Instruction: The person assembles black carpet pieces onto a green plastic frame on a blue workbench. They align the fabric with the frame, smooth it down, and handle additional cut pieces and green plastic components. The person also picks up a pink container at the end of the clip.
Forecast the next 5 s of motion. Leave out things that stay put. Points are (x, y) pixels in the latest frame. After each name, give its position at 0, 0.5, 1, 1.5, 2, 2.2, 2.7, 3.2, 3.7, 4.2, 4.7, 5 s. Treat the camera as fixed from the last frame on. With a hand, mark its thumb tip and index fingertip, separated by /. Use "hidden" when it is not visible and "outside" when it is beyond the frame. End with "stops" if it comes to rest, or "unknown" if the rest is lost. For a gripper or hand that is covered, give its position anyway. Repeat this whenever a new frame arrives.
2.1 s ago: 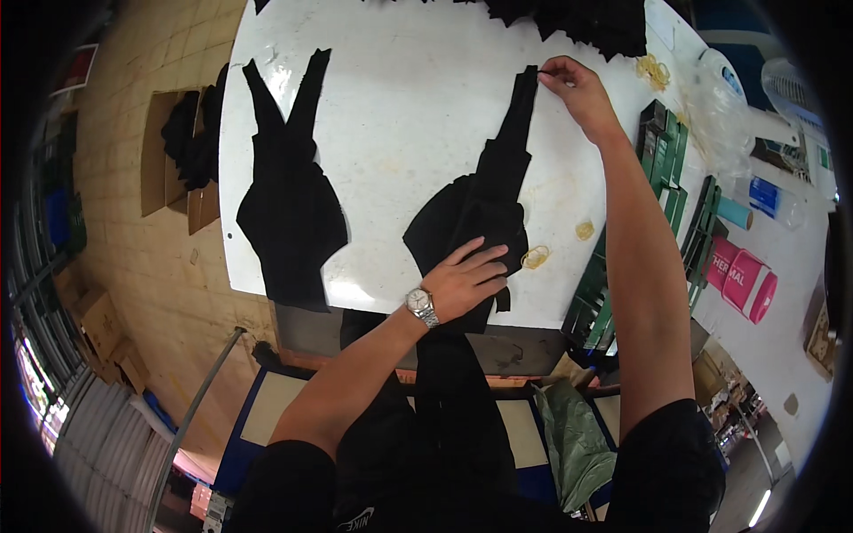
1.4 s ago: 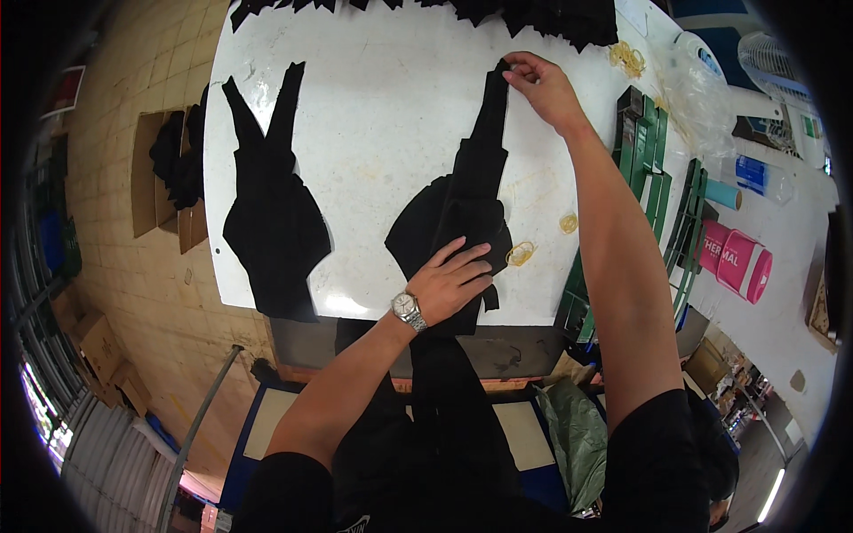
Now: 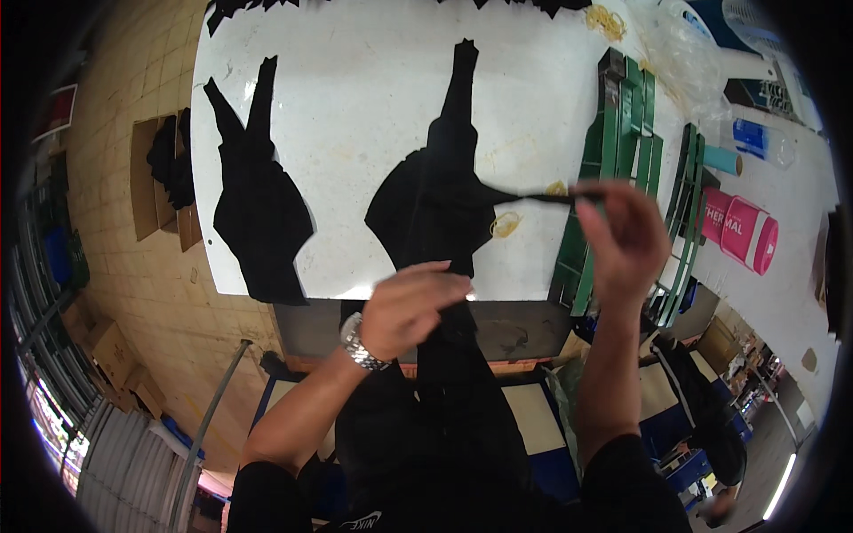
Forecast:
long narrow black fabric pieces: (450, 200) (432, 213) (438, 182) (463, 230) (441, 224) (431, 225) (425, 223) (481, 229) (573, 184) (571, 61) (552, 89) (561, 91)
left hand: (441, 297)/(458, 284) (365, 66)/(380, 64) (456, 49)/(459, 58) (412, 238)/(412, 220) (342, 177)/(366, 167) (362, 157)/(387, 141) (371, 148)/(399, 150) (469, 273)/(465, 234) (500, 254)/(499, 235) (555, 135)/(530, 120) (300, 218)/(305, 211) (235, 138)/(225, 146)
right hand: (578, 208)/(600, 177) (527, 55)/(532, 36) (519, 56)/(523, 40) (549, 143)/(556, 107) (580, 171)/(589, 140) (577, 155)/(584, 124) (475, 161)/(457, 133) (489, 228)/(497, 217) (643, 99)/(639, 88) (655, 2)/outside (579, 146)/(568, 135) (479, 125)/(466, 111)

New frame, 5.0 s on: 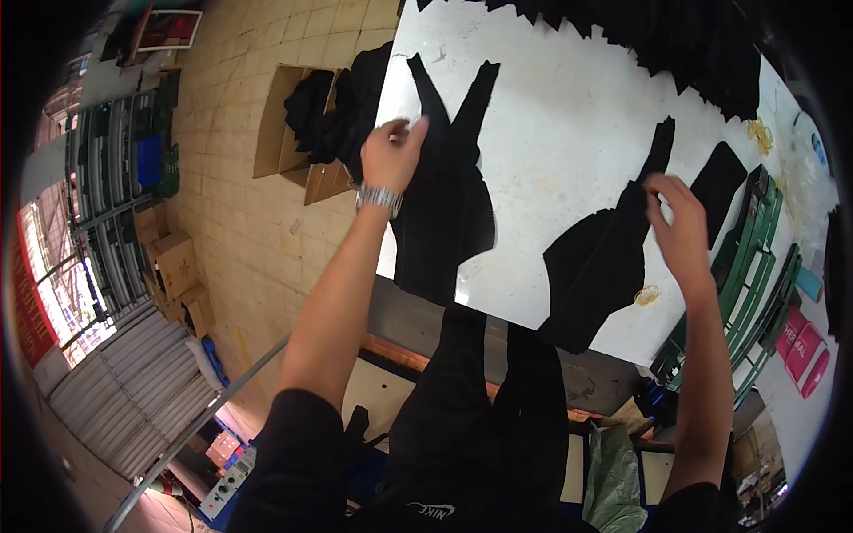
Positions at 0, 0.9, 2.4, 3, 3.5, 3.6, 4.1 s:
forked stack of black fabric pieces: (443, 207) (442, 187) hidden hidden hidden hidden hidden
left hand: (427, 123)/(407, 126) (475, 79)/(474, 81) (541, 445)/(549, 429) (439, 517)/(448, 510) (452, 518)/(458, 511) (455, 516)/(460, 509) (450, 531)/(454, 525)
right hand: (658, 206)/(653, 190) (477, 91)/(478, 75) (357, 498)/(354, 501) (357, 495)/(350, 502) (356, 491)/(348, 499) (356, 490)/(348, 497) (339, 512)/(336, 505)

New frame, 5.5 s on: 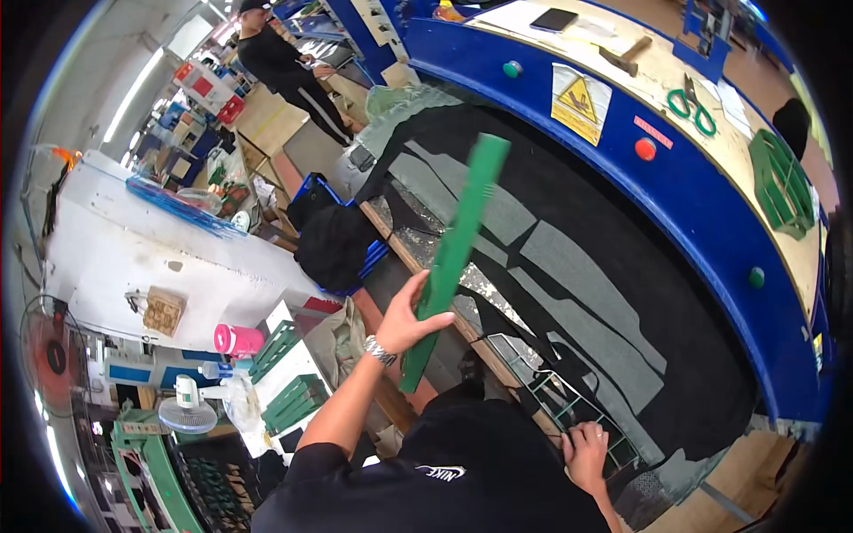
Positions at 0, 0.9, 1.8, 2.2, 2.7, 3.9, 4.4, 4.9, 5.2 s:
long green cutting die frame: (566, 404) (546, 271) (469, 264) (467, 283) (457, 298) (444, 304) (443, 305) (448, 299) (439, 301)
long green cutting die frame: (453, 260) (465, 259) (455, 275) (457, 292) (450, 306) (434, 318) (432, 319) (436, 312) (427, 314)
left hand: (451, 321)/(431, 273) (489, 277)/(483, 260) (493, 299)/(481, 280) (492, 310)/(486, 294) (480, 320)/(477, 306) (454, 325)/(451, 311) (449, 327)/(448, 313) (453, 320)/(453, 307) (445, 319)/(446, 307)
right hand: (566, 438)/(572, 430) (567, 321)/(571, 329) (505, 303)/(511, 308) (502, 310)/(509, 315) (488, 330)/(495, 327) (400, 87)/(372, 69) (534, 276)/(554, 229) (542, 259)/(568, 218) (524, 232)/(552, 193)

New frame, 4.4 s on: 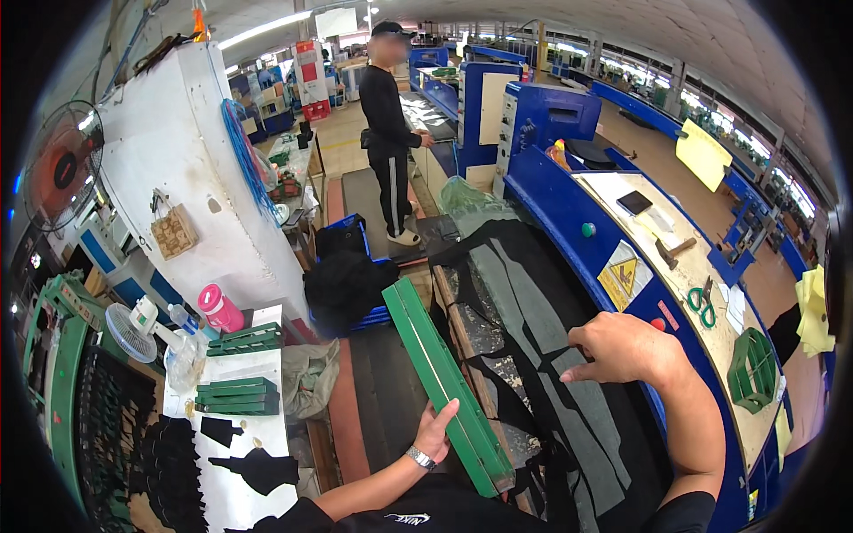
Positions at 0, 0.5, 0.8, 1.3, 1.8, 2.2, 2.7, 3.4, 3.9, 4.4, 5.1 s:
long green cutting die frame: (456, 384) (462, 381) (455, 379) (453, 381) (461, 388) (466, 392) (470, 398) (452, 384) (348, 346) (268, 349) (252, 375)
long green cutting die frame: (441, 390) (447, 387) (440, 385) (439, 387) (446, 393) (451, 397) (456, 403) (439, 393) (338, 355) (264, 357) (251, 381)
left hand: (455, 402)/(454, 392) (461, 398)/(460, 389) (455, 395)/(455, 387) (454, 398)/(455, 389) (459, 406)/(460, 397) (468, 410)/(464, 401) (470, 411)/(466, 406) (449, 398)/(457, 396) (347, 364)/(354, 369) (291, 366)/(293, 375) (265, 362)/(267, 382)
right hand: (568, 379)/(589, 354) (577, 370)/(600, 350) (572, 348)/(597, 331) (497, 413)/(497, 389) (465, 409)/(484, 378) (457, 391)/(453, 386) (457, 395)/(452, 399) (450, 381)/(444, 382) (347, 345)/(345, 351) (263, 352)/(264, 359) (247, 382)/(251, 384)

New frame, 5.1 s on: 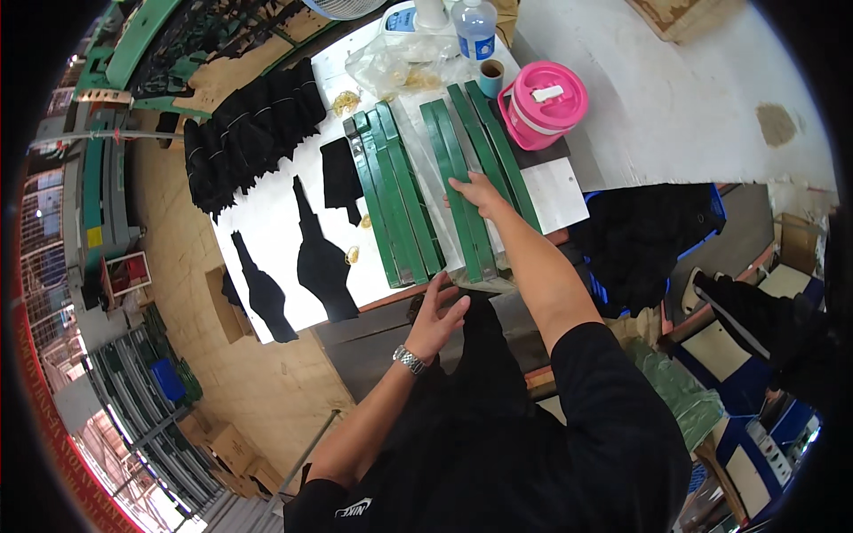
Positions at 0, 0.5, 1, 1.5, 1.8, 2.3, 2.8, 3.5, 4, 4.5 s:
long green cutting die frame: (462, 189) (463, 183) (486, 176) stops
long green cutting die frame: (450, 193) (451, 185) (473, 178) stops
pink thermal jug: (542, 105) (542, 105) (542, 105) (542, 105) (542, 105) (542, 105) (547, 106) (621, 217) (539, 371) (498, 460)
left hand: (464, 299)/(443, 274) (473, 216)/(449, 209) (462, 185)/(463, 190) (451, 181)/(444, 179) (529, 301)/(538, 262) (460, 356)/(472, 341) (384, 359)/(389, 340) (470, 290)/(465, 264) (532, 318)/(546, 314) (534, 407)/(541, 410)
right hand: (449, 180)/(450, 182) (485, 225)/(494, 199) (580, 370)/(589, 364) (545, 372)/(549, 372) (551, 363)/(534, 351) (589, 427)/(557, 396) (528, 118)/(560, 65) (602, 261)/(660, 194) (514, 452)/(599, 441) (467, 532)/outside

